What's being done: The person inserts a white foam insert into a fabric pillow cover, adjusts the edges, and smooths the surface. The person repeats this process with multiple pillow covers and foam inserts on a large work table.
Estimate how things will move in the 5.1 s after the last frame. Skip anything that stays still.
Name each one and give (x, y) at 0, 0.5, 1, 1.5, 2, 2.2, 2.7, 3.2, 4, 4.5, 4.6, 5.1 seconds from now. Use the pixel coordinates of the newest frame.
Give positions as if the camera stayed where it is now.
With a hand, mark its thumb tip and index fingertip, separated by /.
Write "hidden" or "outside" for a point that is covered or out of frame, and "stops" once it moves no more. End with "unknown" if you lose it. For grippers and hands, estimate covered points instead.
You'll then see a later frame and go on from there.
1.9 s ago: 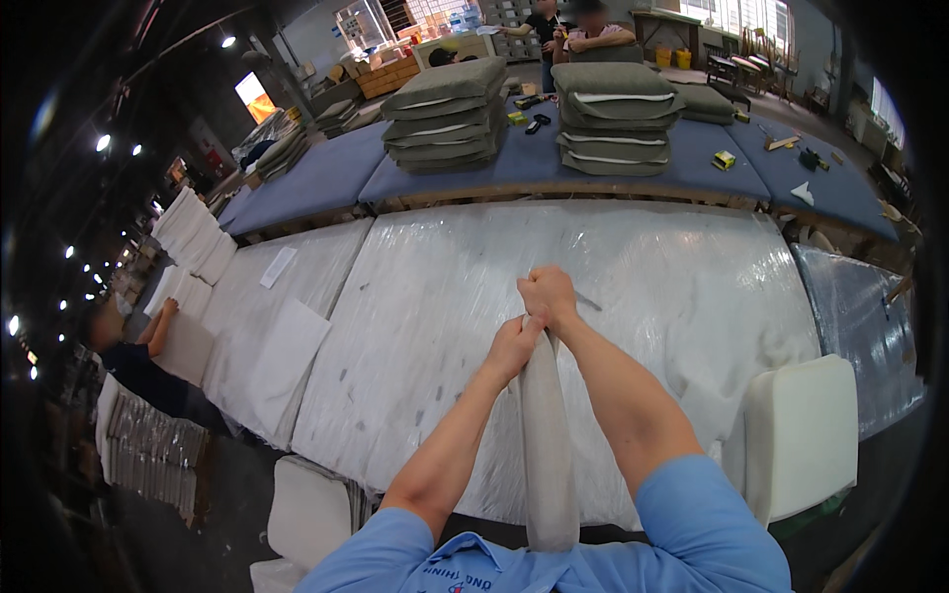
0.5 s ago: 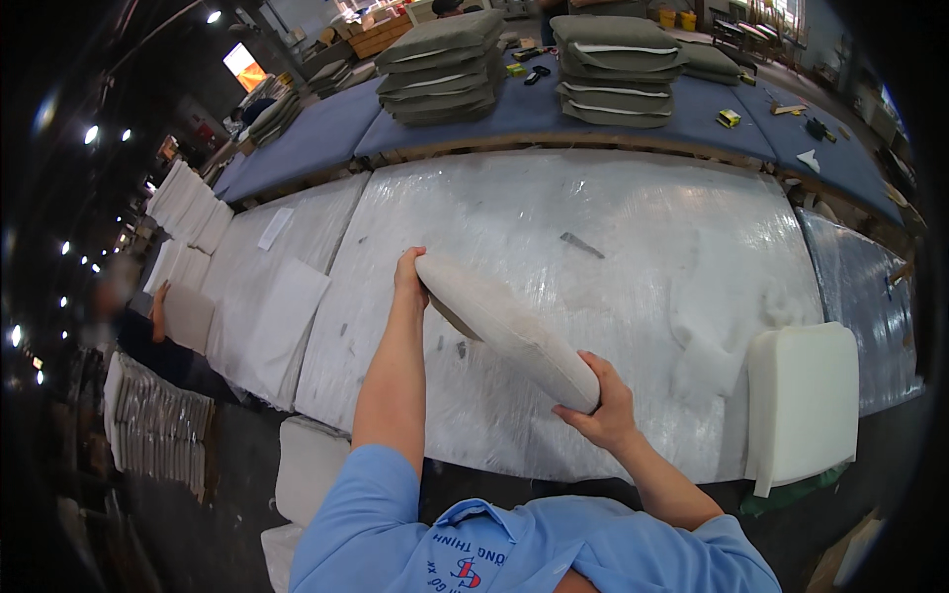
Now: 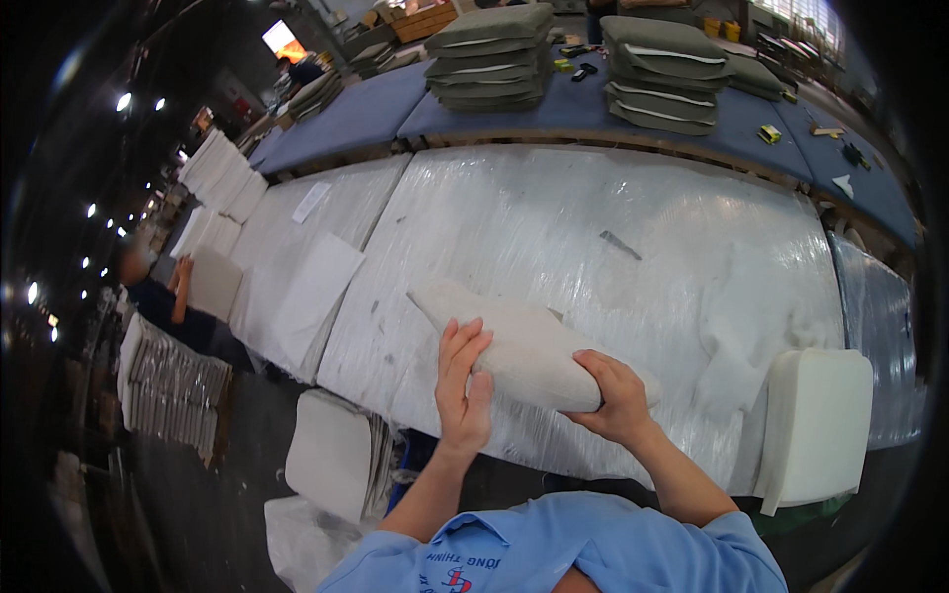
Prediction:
beige fabric-covered cushion: (526, 353) (510, 406) (560, 464) (570, 475) (582, 476) (588, 478) (589, 474) (595, 470) (598, 483) (589, 481) (586, 478) (585, 472)
left hand: (479, 370)/(487, 336) (439, 449)/(431, 429) (476, 500)/(481, 485) (510, 487)/(507, 477) (521, 464)/(532, 471) (521, 459)/(531, 467) (510, 447)/(499, 443) (523, 442)/(516, 438) (530, 436)/(529, 430) (531, 425)/(528, 427) (527, 424)/(522, 428) (521, 421)/(518, 425)
right hand: (567, 411)/(579, 359) (532, 463)/(514, 428) (579, 514)/(547, 487) (573, 536)/(540, 508) (582, 546)/(548, 517) (585, 552)/(549, 521) (598, 550)/(561, 520) (614, 541)/(572, 517) (572, 419)/(583, 410) (570, 394)/(582, 394) (567, 394)/(579, 398) (559, 390)/(574, 396)

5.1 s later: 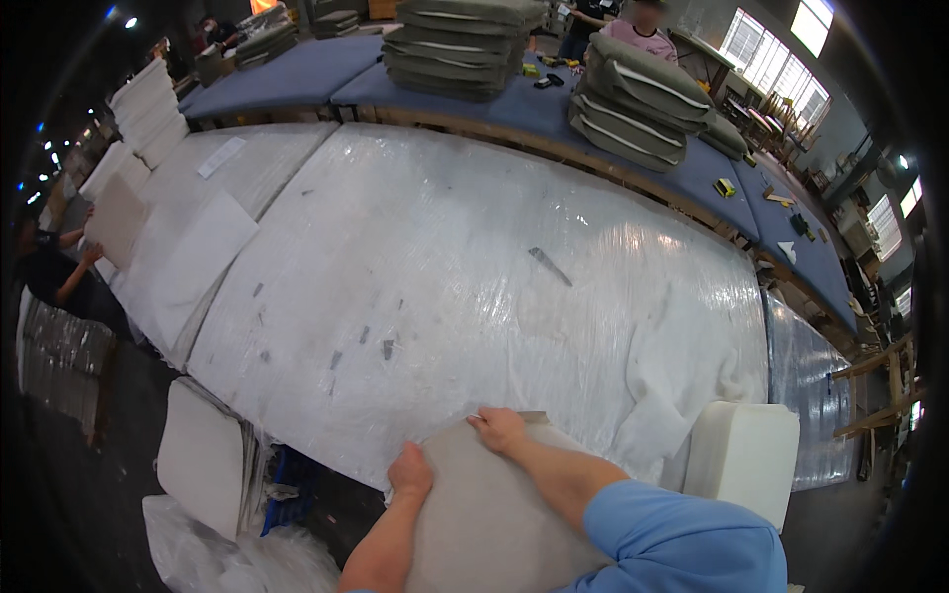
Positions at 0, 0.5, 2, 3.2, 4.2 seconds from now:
beige fabric-covered cushion: (492, 511) (489, 519) (501, 522) (511, 528) (507, 529)
left hand: (420, 447)/(415, 451) (421, 463)/(415, 470) (414, 448)/(409, 457) (410, 512)/(380, 503) (397, 482)/(389, 500)
right hand: (468, 417)/(483, 425) (496, 425)/(503, 423) (500, 406)/(511, 416) (543, 426)/(567, 400) (531, 421)/(557, 420)

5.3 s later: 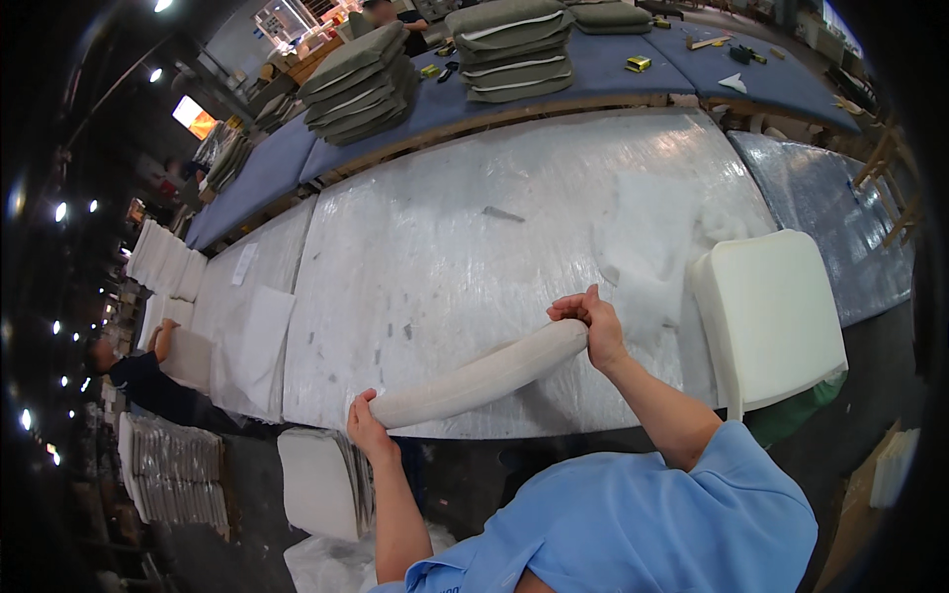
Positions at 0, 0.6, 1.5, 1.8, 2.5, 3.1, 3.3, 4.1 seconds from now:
beige fabric-covered cushion: (482, 378) (479, 368) (536, 325) (512, 279) (502, 295) (493, 283) (490, 281) (487, 296)
left hand: (356, 396)/(373, 391) (366, 401)/(379, 385) (491, 300)/(523, 293) (479, 304)/(484, 271) (499, 322)/(477, 288) (520, 335)/(470, 291) (518, 345)/(468, 297) (443, 186)/(467, 185)
right hand: (595, 280)/(556, 304) (582, 278)/(556, 303) (558, 300)/(553, 276) (552, 294)/(531, 258) (475, 249)/(497, 210) (452, 196)/(459, 161) (452, 196)/(460, 167) (486, 166)/(482, 189)

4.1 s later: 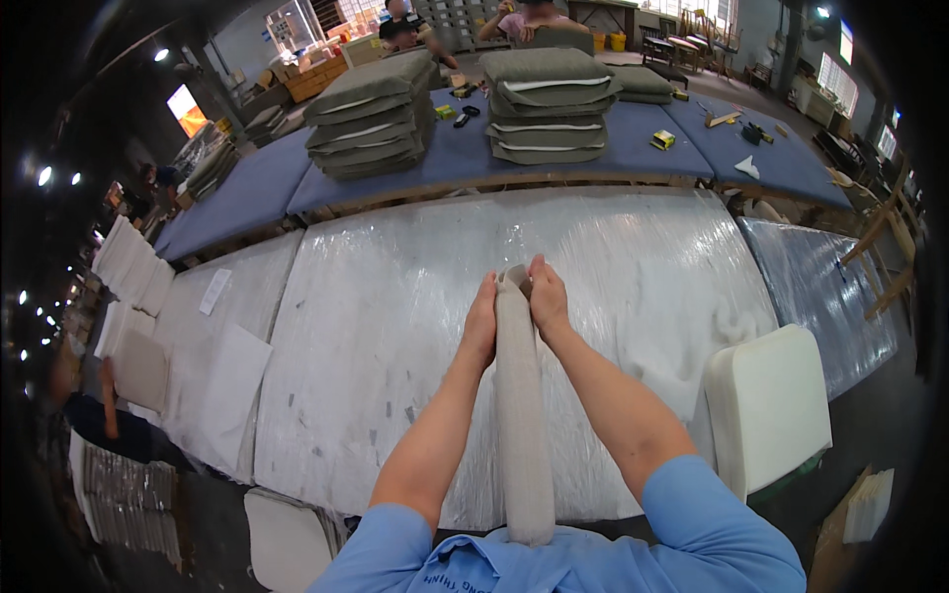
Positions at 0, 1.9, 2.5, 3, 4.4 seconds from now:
beige fabric-covered cushion: (522, 403) (528, 392) (529, 370) (511, 371) (514, 443)
left hand: (488, 274)/(508, 272) (516, 276)/(525, 290) (494, 347)/(493, 340) (384, 385)/(405, 399) (393, 462)/(407, 441)
right hand: (535, 255)/(521, 277) (516, 243)/(530, 264) (533, 358)/(528, 360) (657, 287)/(621, 308) (662, 363)/(637, 382)

